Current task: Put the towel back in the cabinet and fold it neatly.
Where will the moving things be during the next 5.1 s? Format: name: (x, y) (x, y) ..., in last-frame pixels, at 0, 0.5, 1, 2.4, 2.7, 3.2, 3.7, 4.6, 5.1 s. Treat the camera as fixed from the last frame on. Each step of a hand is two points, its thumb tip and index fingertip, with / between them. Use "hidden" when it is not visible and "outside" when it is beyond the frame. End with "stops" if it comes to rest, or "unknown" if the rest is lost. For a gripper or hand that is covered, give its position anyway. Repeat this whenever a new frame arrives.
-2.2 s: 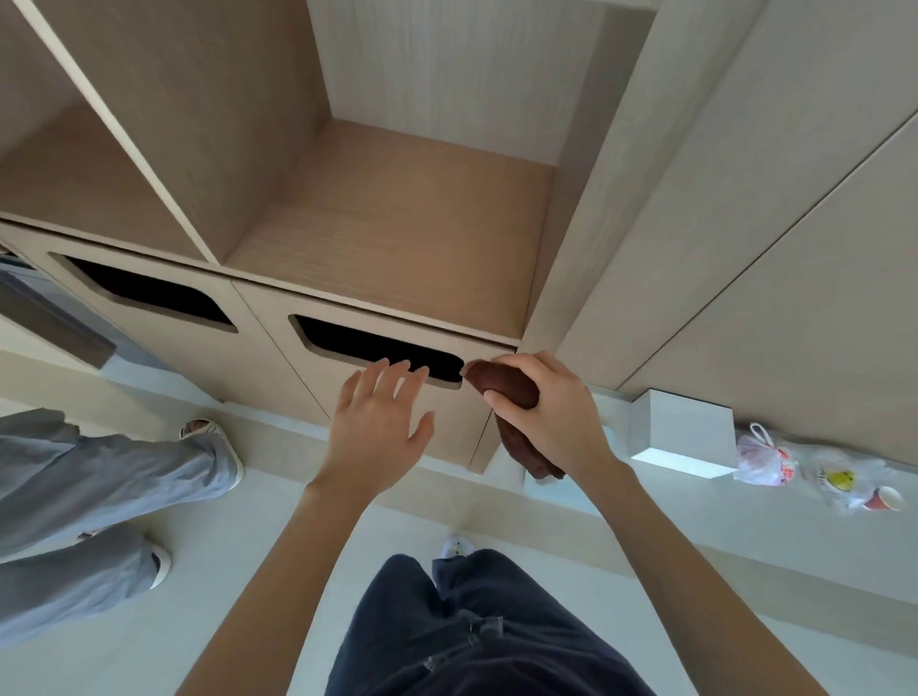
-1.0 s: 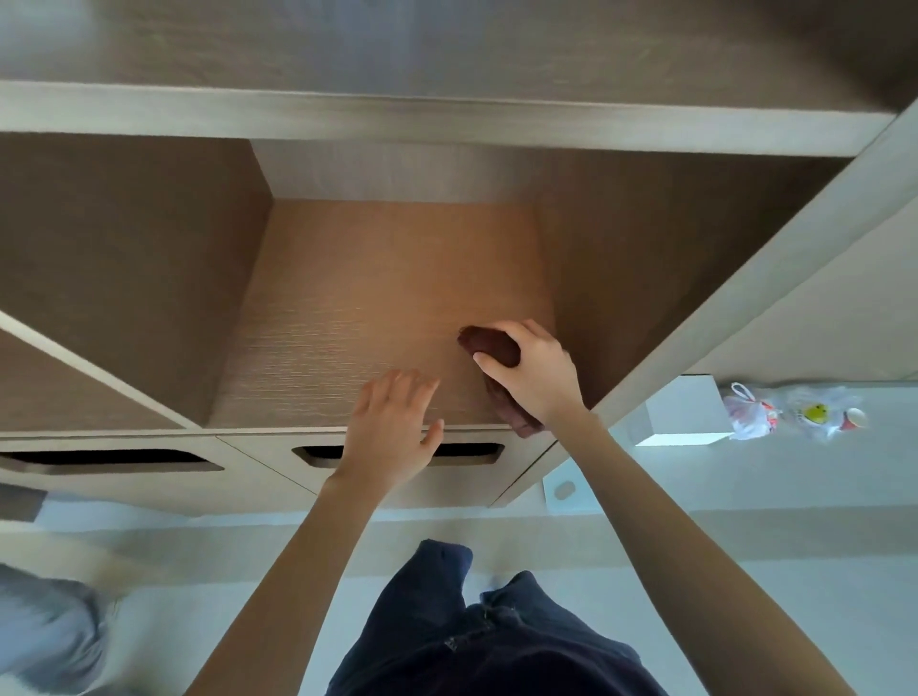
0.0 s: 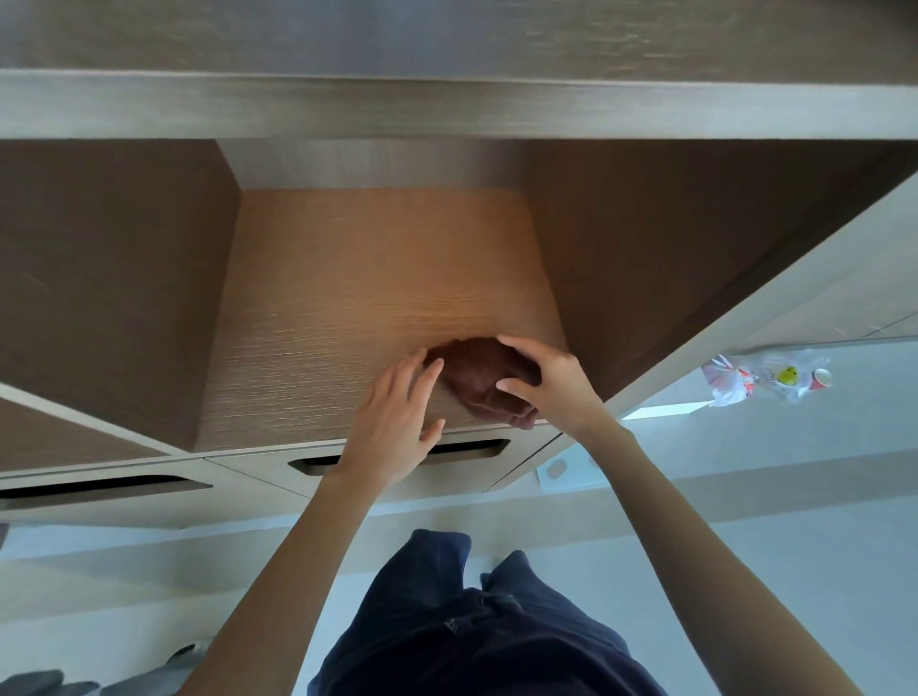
dark brown towel: (485, 377) (492, 378) (479, 375) (436, 357) (427, 340) (421, 330) (373, 320) (368, 327) (393, 361)
left hand: (442, 416)/(437, 358) (463, 415)/(472, 353) (441, 375)/(435, 343) (427, 369)/(449, 350) (380, 366)/(380, 337) (429, 350)/(421, 315) (346, 322)/(358, 286) (393, 446)/(399, 418) (384, 436)/(379, 411)
right hand: (501, 384)/(498, 341) (518, 408)/(507, 357) (514, 335)/(517, 326) (467, 378)/(461, 351) (508, 364)/(488, 348) (466, 369)/(455, 338) (486, 382)/(472, 374) (467, 390)/(463, 383) (475, 388)/(459, 382)

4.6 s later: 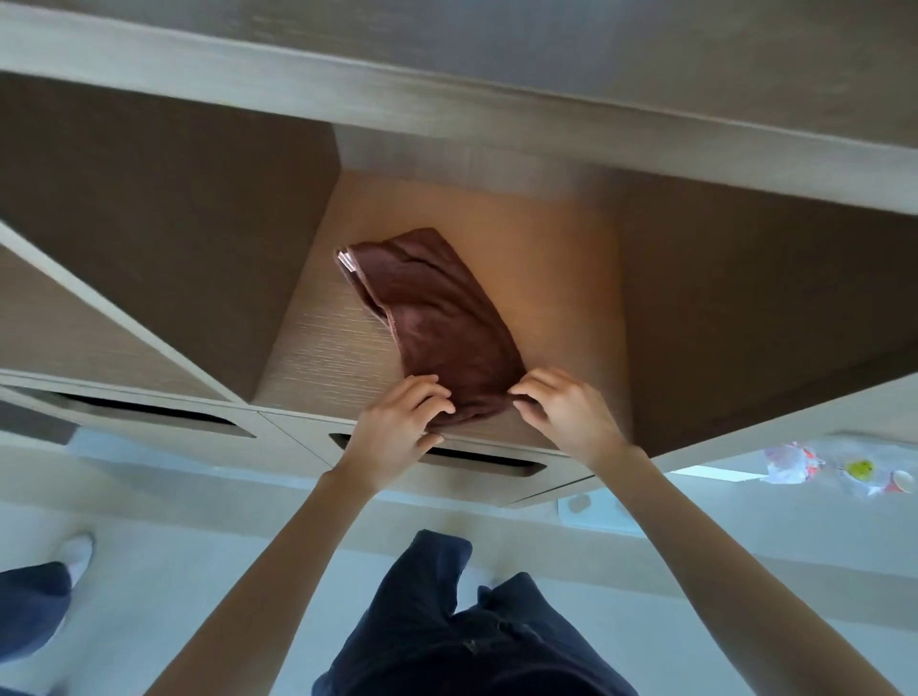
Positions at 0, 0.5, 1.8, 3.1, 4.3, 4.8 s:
dark brown towel: (438, 323) (457, 362) (488, 358) (498, 351) (505, 370) (503, 362)
left hand: (435, 444)/(448, 419) (432, 433)/(433, 407) (452, 434)/(462, 402) (441, 429)/(442, 403) (460, 361)/(474, 341) (462, 370)/(459, 364)
right hand: (520, 407)/(518, 400) (531, 407)/(516, 398) (578, 400)/(561, 394) (498, 452)/(502, 425) (551, 386)/(551, 376) (535, 423)/(540, 424)

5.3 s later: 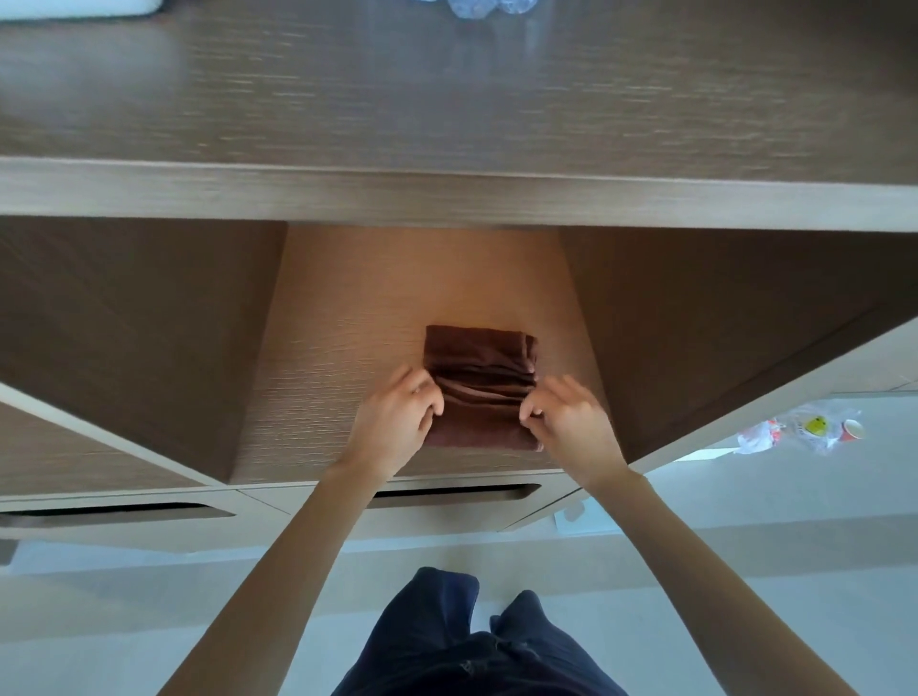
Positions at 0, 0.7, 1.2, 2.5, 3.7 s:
dark brown towel: (480, 386) (489, 397) (484, 380) (509, 368) (525, 250)
left hand: (424, 414)/(433, 415) (442, 381)/(437, 378) (440, 342)/(434, 333) (468, 419)/(478, 377) (503, 303)/(496, 270)
right hand: (528, 420)/(529, 418) (531, 392)/(529, 387) (522, 352)/(525, 340) (555, 437)/(530, 398) (535, 298)/(540, 266)

